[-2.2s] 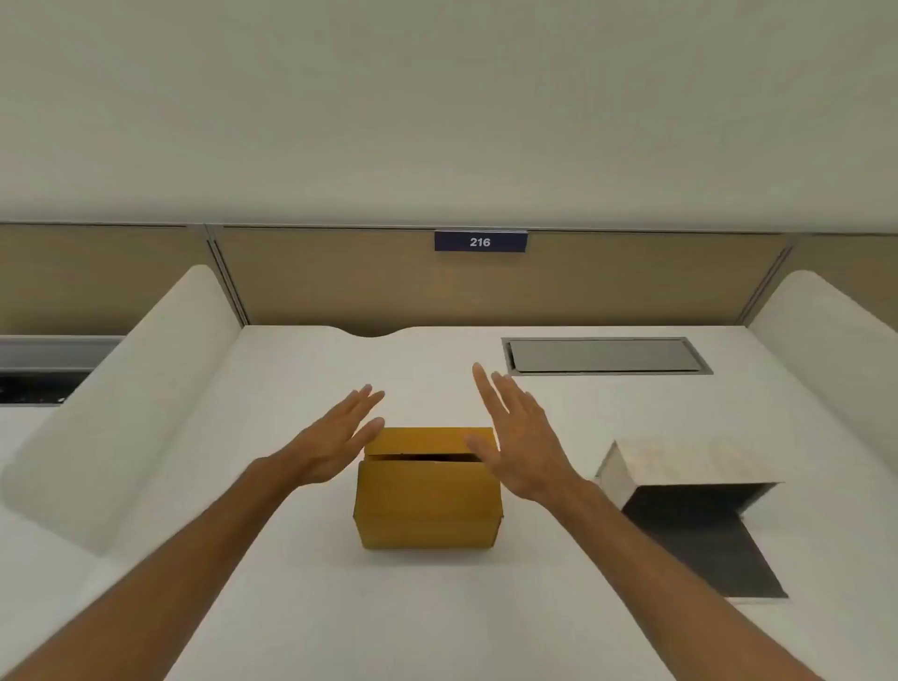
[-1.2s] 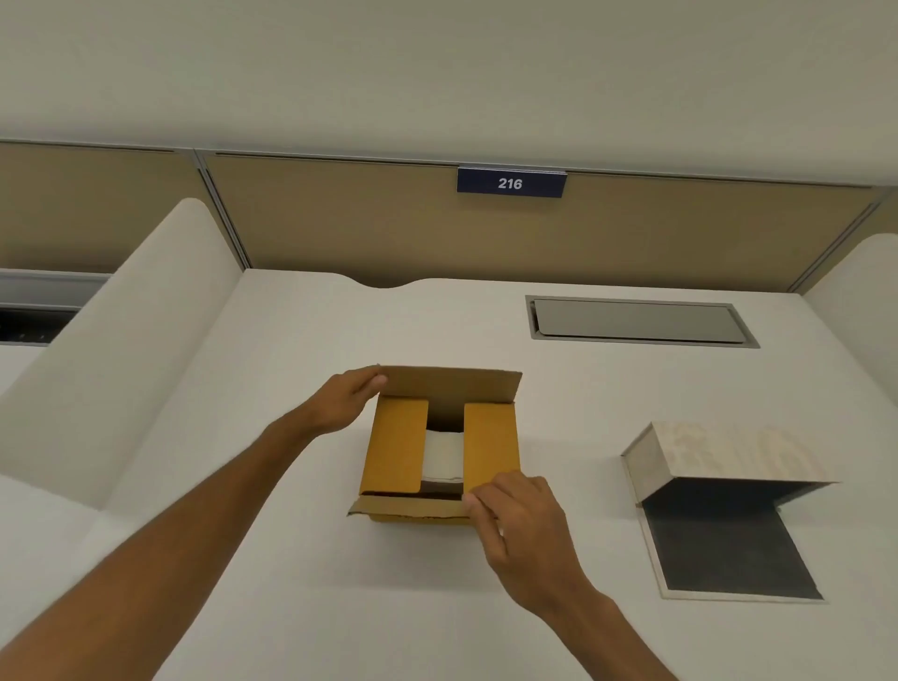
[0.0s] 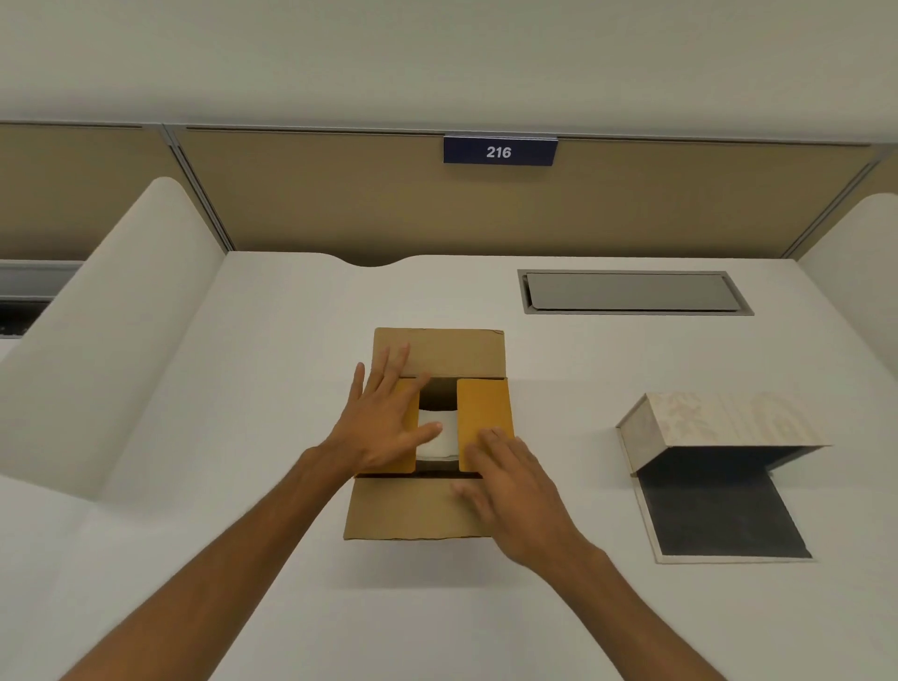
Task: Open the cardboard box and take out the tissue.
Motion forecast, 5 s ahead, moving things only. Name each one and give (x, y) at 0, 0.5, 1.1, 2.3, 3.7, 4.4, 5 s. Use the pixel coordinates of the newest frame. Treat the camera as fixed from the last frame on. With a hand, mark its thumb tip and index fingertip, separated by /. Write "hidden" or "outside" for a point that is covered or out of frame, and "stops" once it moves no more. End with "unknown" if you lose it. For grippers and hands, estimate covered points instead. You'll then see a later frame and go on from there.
stack of white tissues: (438, 434) (438, 434) (438, 434) (434, 437) (436, 444) (437, 409) (548, 435)
left hand: (440, 420)/(429, 368) (409, 442)/(414, 396) (365, 449)/(348, 394) (419, 484)/(361, 401) (421, 484)/(360, 402) (421, 460)/(338, 381) (503, 457)/(489, 402)
right hand: (457, 478)/(465, 442) (444, 437)/(454, 415) (542, 446)/(538, 415) (417, 461)/(428, 428) (426, 461)/(426, 418) (424, 429)/(420, 382) (519, 458)/(508, 411)

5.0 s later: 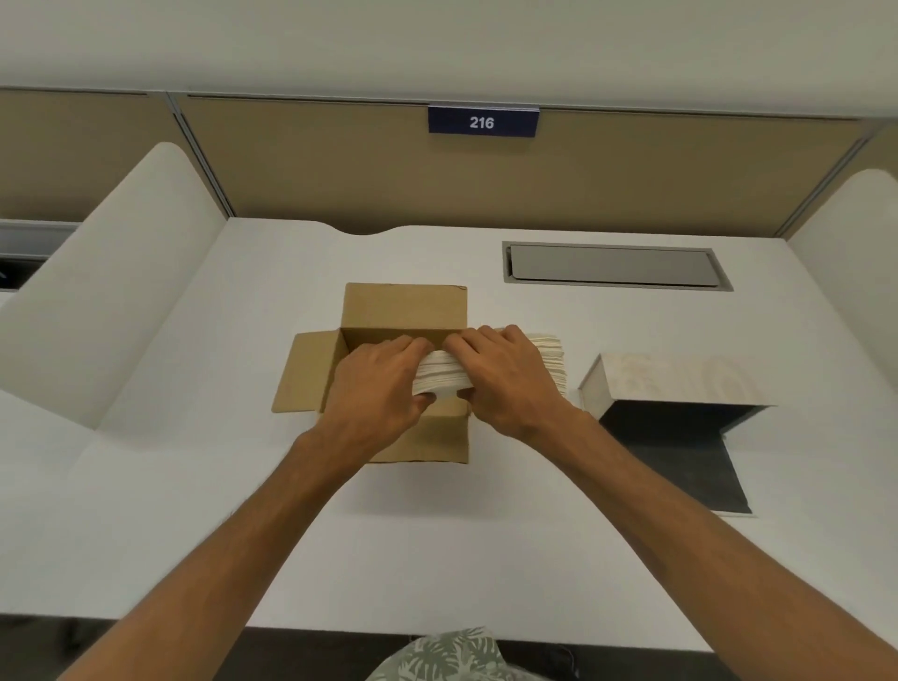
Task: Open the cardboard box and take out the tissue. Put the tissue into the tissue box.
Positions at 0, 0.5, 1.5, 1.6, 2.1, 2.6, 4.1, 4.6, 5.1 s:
stack of white tissues: (477, 368) (631, 460) (704, 537) (709, 537) (693, 537) (696, 538) (713, 495) (691, 461) (686, 460)
left hand: (441, 390)/(431, 340) (591, 473)/(580, 437) (659, 560)/(640, 507) (677, 565)/(660, 500) (727, 553)/(711, 506) (730, 552)/(712, 504) (650, 488)/(613, 464) (630, 444)/(618, 446) (622, 442)/(613, 446)
right hand: (460, 396)/(450, 351) (660, 478)/(647, 426) (729, 567)/(717, 510) (728, 566)/(717, 509) (743, 572)/(765, 496) (723, 588)/(754, 511) (762, 494)/(758, 466) (734, 449)/(730, 444) (733, 449)/(728, 443)

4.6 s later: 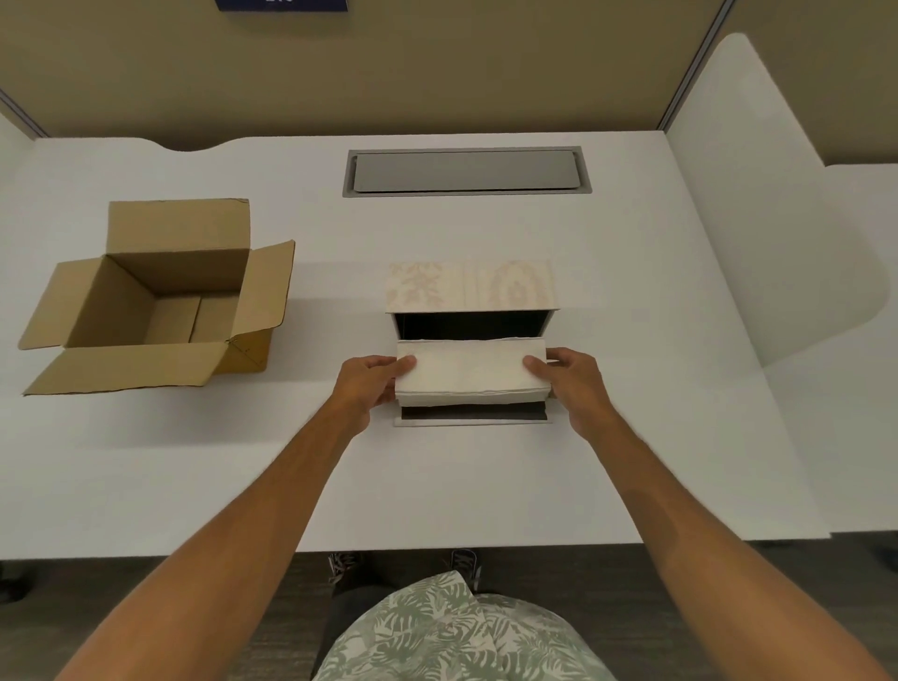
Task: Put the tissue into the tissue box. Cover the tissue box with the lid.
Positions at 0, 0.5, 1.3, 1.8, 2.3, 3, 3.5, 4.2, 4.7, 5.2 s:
cream patterned tissue box with hinged lid: (471, 326) (471, 326) (471, 326) (470, 320) (470, 340) (471, 367) (471, 371) (471, 370) (472, 368) (472, 358)
left hand: (414, 359)/(402, 362) (412, 358)/(403, 363) (493, 422)/(481, 372) (493, 432)/(482, 373) (507, 439)/(491, 387) (416, 404)/(413, 351) (418, 420)/(414, 367) (420, 430)/(414, 373) (410, 431)/(416, 385) (414, 413)/(416, 374)
right hand: (526, 357)/(536, 353) (526, 357)/(535, 352) (531, 352)/(542, 349) (511, 294)/(515, 254) (511, 344)/(517, 293) (520, 409)/(529, 338) (518, 423)/(527, 356) (518, 415)/(526, 353) (533, 413)/(522, 378) (529, 399)/(522, 367)

